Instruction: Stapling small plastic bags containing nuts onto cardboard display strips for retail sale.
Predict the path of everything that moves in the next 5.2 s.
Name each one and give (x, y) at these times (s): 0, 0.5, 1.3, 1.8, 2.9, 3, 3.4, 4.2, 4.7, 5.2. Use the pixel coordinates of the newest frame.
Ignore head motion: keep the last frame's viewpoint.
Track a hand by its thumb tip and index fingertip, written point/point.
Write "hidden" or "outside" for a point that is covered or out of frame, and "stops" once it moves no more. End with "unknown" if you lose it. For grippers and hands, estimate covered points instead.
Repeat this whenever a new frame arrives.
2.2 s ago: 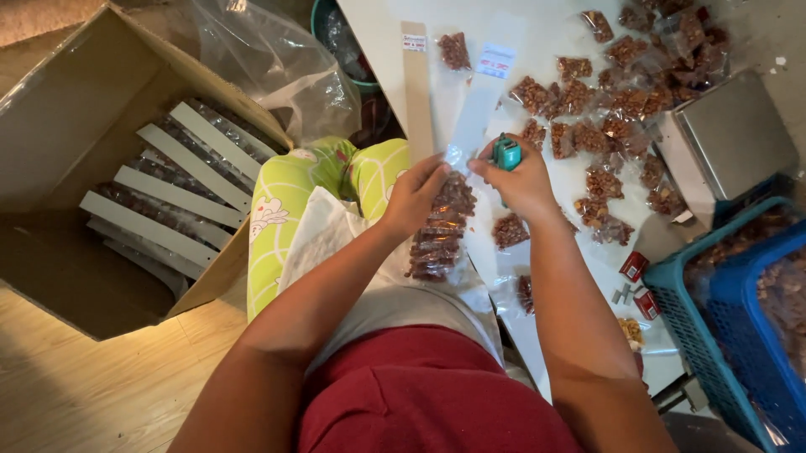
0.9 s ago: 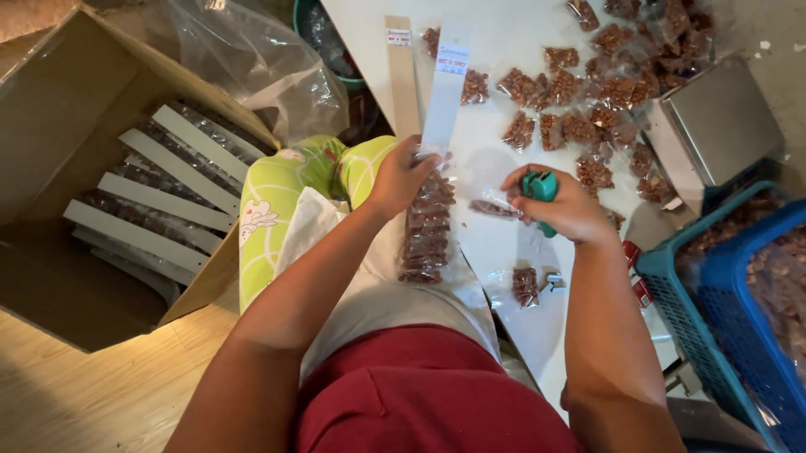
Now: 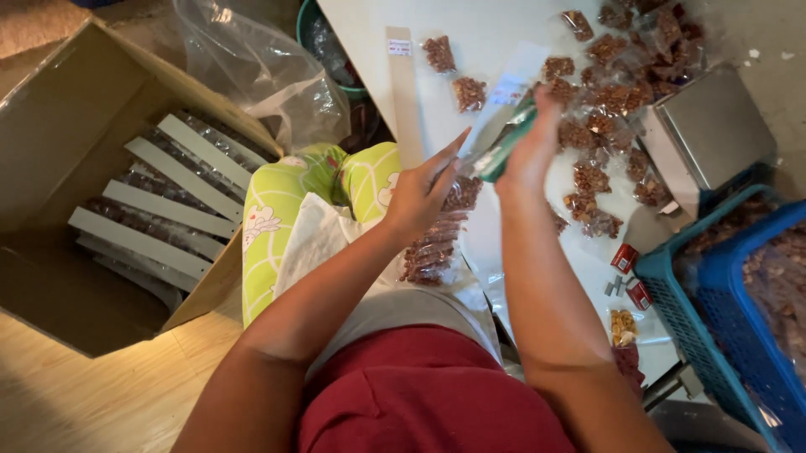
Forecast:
teal stapler: (504, 145) (565, 173) (537, 170) (538, 141) (463, 294) (459, 295) (443, 283) (430, 238) (587, 231) (586, 194)
labelled cardboard display strip: (471, 157) (444, 166) (449, 152) (466, 153) (424, 161) (425, 164) (421, 166) (418, 167) (408, 165) (446, 162)
small bag of nuts: (461, 193) (445, 187) hidden hidden hidden hidden hidden hidden hidden hidden
small bag of nuts: (557, 223) (525, 214) (469, 199) (463, 184) (429, 157) (429, 156) (426, 158) (425, 163) (421, 155) (455, 166)
small bag of nuts: (581, 206) (581, 206) (581, 206) (581, 206) (581, 206) (581, 206) (581, 206) (581, 206) (581, 206) (527, 205)
left hand: (455, 163)/(466, 133) (442, 157)/(439, 154) (453, 143)/(453, 133) (457, 156)/(466, 135) (422, 123)/(412, 125) (420, 123)/(411, 125) (416, 126)/(410, 136) (419, 132)/(402, 133) (411, 129)/(393, 134) (453, 137)/(450, 119)
right hand: (543, 85)/(524, 98) (536, 170)/(548, 167) (506, 179)/(513, 167) (533, 101)/(528, 109) (471, 306)/(443, 258) (467, 306)/(436, 261) (456, 296)/(445, 270) (430, 254)/(423, 197) (564, 241)/(589, 229) (550, 195)/(561, 186)

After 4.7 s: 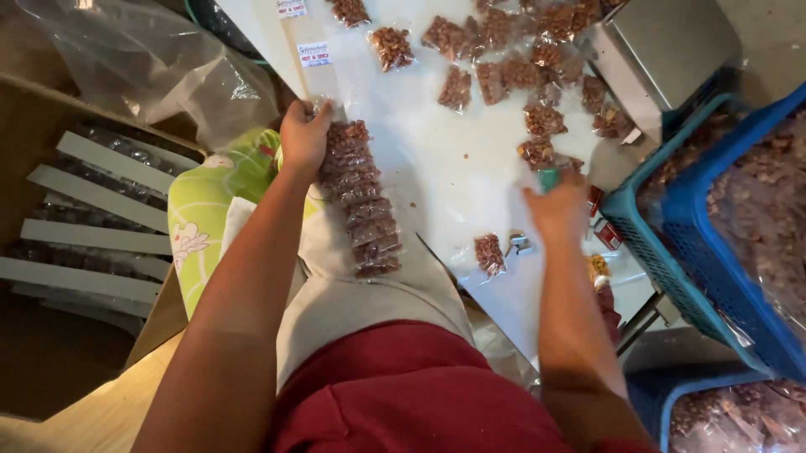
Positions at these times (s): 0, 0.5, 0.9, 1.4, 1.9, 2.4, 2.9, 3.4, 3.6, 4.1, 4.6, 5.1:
teal stapler: (548, 181) (534, 148) (459, 105) (458, 93) (546, 149) (549, 177) (449, 93) (443, 80) (440, 80) (523, 227) (578, 160) (471, 218)
labelled cardboard display strip: (343, 145) (378, 137) (396, 133) (414, 143) (372, 156) (374, 142) (391, 150) (402, 147) (408, 148) (286, 146) (76, 233) (98, 204)
small bag of nuts: (348, 135) (379, 146) hidden hidden hidden hidden hidden hidden hidden hidden hidden hidden
small bag of nuts: (536, 154) (473, 171) (393, 150) (407, 169) (382, 156) hidden hidden hidden hidden hidden hidden hidden
small bag of nuts: (567, 165) (567, 165) (567, 165) (567, 165) (537, 174) (506, 184) (387, 154) (397, 158) (402, 164) hidden hidden hidden
left hand: (334, 103)/(318, 112) (374, 110)/(368, 87) (383, 102)/(388, 91) (403, 137)/(413, 90) (374, 111)/(370, 108) (358, 93)/(359, 81) (370, 102)/(385, 91) (382, 119)/(380, 75) (398, 134)/(400, 84) (168, 194)/(187, 196) (110, 267)/(99, 262) (321, 144)/(299, 130)
right hand: (525, 197)/(550, 179) (495, 156)/(505, 144) (418, 106)/(426, 110) (501, 34)/(472, 48) (542, 164)/(563, 141) (520, 187)/(526, 174) (416, 100)/(423, 97) (473, 5)/(464, 20) (476, 22)/(459, 50) (479, 231)/(440, 155) (548, 181)/(544, 178) (459, 235)/(482, 213)

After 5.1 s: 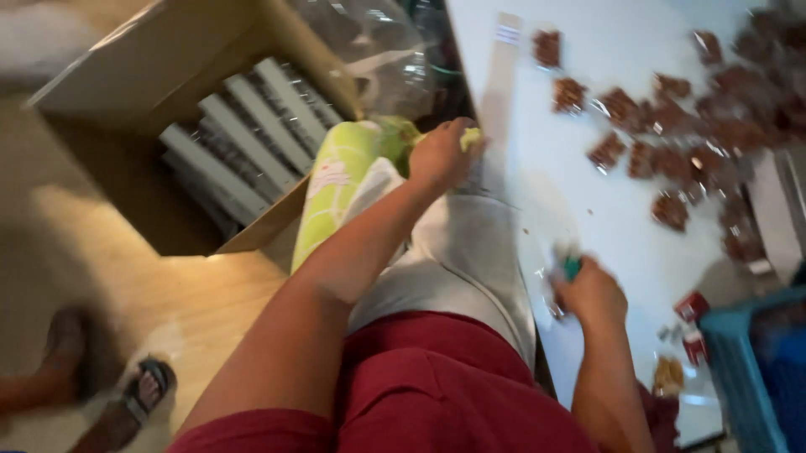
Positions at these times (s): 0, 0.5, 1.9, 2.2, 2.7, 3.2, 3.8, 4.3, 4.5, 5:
teal stapler: (570, 266) (621, 257) (606, 189) (599, 178) (603, 161) (563, 122) (541, 187) (557, 196) (589, 198) (574, 175)
labelled cardboard display strip: (496, 120) (485, 91) (604, 103) (594, 93) (607, 83) (525, 29) (402, 3) (518, 52) (522, 40) (570, 65)
small bag of nuts: (554, 296) (554, 296) (532, 214) (531, 209) (537, 191) (488, 176) (409, 185) (474, 193) (471, 191) hidden
small bag of nuts: (547, 48) (547, 48) (547, 48) (547, 48) (547, 48) (547, 48) (548, 133) (572, 175) (572, 178) (508, 201)
small bag of nuts: (569, 94) (569, 94) (569, 94) (569, 94) (569, 94) (590, 120) (616, 153) (617, 212) stops
left hand: (479, 145)/(464, 128) (463, 131)/(466, 125) (543, 177)/(549, 173) (534, 181)/(543, 173) (538, 170)/(547, 145) (485, 150)/(491, 139) (399, 144)/(401, 125) (484, 148)/(492, 139) (492, 158)/(497, 129) (513, 172)/(520, 175)
right hand: (555, 275)/(581, 266) (596, 266)/(609, 261) (555, 191)/(581, 186) (548, 191)/(574, 181) (655, 117)/(625, 130) (565, 91)/(564, 88) (543, 198)/(536, 158) (553, 206)/(571, 191) (569, 204)/(585, 195) (541, 177)/(545, 165)

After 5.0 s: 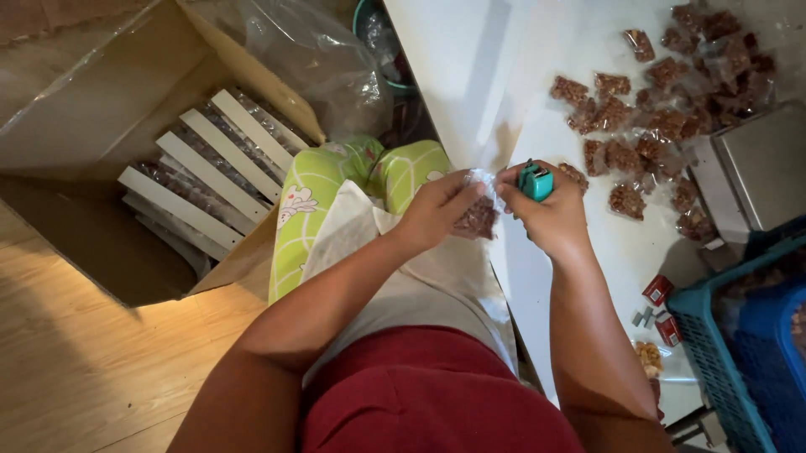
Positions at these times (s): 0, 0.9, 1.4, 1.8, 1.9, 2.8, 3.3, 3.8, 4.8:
teal stapler: (534, 184) (533, 165) (586, 184) (606, 180) (593, 178) (548, 176) (547, 165) (617, 159) (534, 182)
labelled cardboard display strip: (516, 82) (595, 108) (471, 99) (460, 99) (455, 104) (532, 86) (598, 100) (507, 126) (526, 95)
small bag of nuts: (476, 214) (569, 211) (477, 226) (475, 219) (475, 215) hidden hidden hidden hidden
small bag of nuts: hidden (585, 176) (585, 176) (585, 176) (575, 173) (501, 206) (524, 198) (492, 233) hidden
small bag of nuts: hidden hidden hidden hidden hidden hidden hidden (595, 155) (483, 210)
left hand: (477, 186)/(484, 188) (490, 189)/(503, 169) (449, 197)/(442, 198) (447, 199)/(433, 194) (447, 194)/(434, 187) (488, 184)/(493, 170) (501, 189)/(516, 150) (479, 204)/(467, 203) (484, 178)/(489, 179)
right hand: (504, 188)/(506, 177) (585, 120)/(562, 133) (556, 193)/(580, 171) (572, 183)/(589, 191) (559, 180)/(578, 186) (507, 182)/(520, 173) (602, 116)/(564, 129) (588, 162)/(610, 159) (497, 185)/(510, 182)

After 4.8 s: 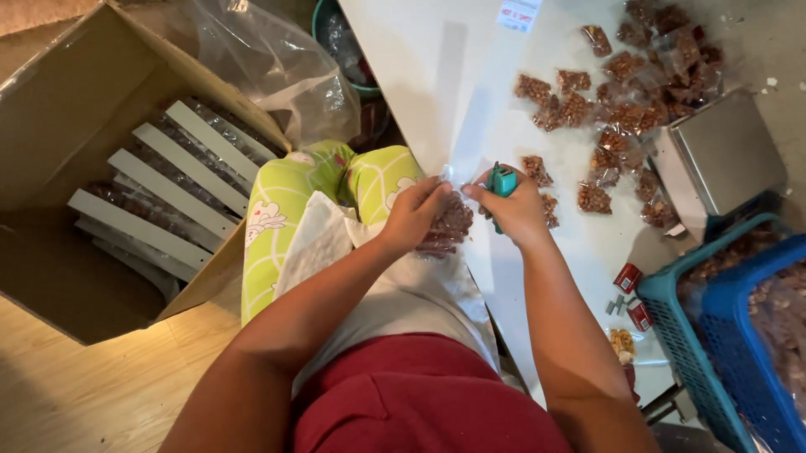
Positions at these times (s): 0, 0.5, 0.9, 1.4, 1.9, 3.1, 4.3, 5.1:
teal stapler: (501, 186) (498, 168) (517, 171) (578, 175) (498, 183) (536, 180) (546, 210) (521, 166)
labelled cardboard display strip: (487, 101) (513, 99) (491, 132) (442, 135) (473, 130) (478, 155) (446, 149) (489, 151)
small bag of nuts: (548, 210) (548, 210) (548, 210) (548, 210) (548, 210) hidden (484, 231) (467, 223)
small bag of nuts: (453, 216) (462, 216) (467, 236) (435, 228) hidden hidden hidden hidden
small bag of nuts: (535, 171) (535, 171) (535, 172) (535, 172) (449, 211) (468, 226) (439, 221) hidden
left hand: (452, 186)/(458, 185) (453, 196)/(462, 162) (460, 209)/(460, 185) (441, 196)/(426, 179) (445, 175)/(449, 171) (454, 202)/(454, 192) (446, 197)/(434, 175) (455, 200)/(462, 165)
right hand: (466, 191)/(479, 187) (536, 113)/(511, 119) (537, 128)/(526, 132) (552, 182)/(560, 178) (468, 190)/(475, 187) (528, 160)/(529, 170) (516, 216)/(519, 207) (545, 128)/(525, 143)

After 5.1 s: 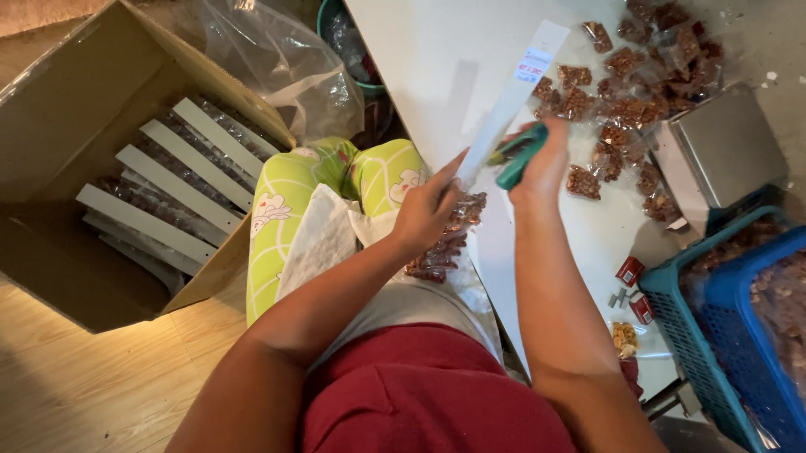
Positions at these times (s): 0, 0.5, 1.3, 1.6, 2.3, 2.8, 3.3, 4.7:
teal stapler: (520, 154) (488, 154) (525, 170) (569, 197) (526, 182) (508, 167) (503, 131) (593, 176)
labelled cardboard display strip: (489, 138) (498, 130) (439, 162) (437, 153) (453, 151) (472, 143) (473, 142) (446, 159)
small bag of nuts: hidden hidden (519, 125) (511, 163) (465, 209) (460, 197) (463, 190) (447, 181)
small bag of nuts: hidden hidden hidden (528, 192) (541, 187) (553, 182) stops
left hand: (455, 186)/(462, 153) (455, 189)/(463, 148) (433, 171)/(433, 171) (440, 162)/(433, 163) (453, 176)/(447, 151) (457, 158)/(461, 147) (451, 165)/(459, 126) (447, 151)/(438, 157)
right hand: (544, 115)/(525, 131) (521, 115)/(502, 117) (526, 180)/(516, 142) (541, 189)/(551, 171) (497, 186)/(502, 172) (476, 167)/(485, 163) (538, 78)/(515, 81) (568, 192)/(568, 180)

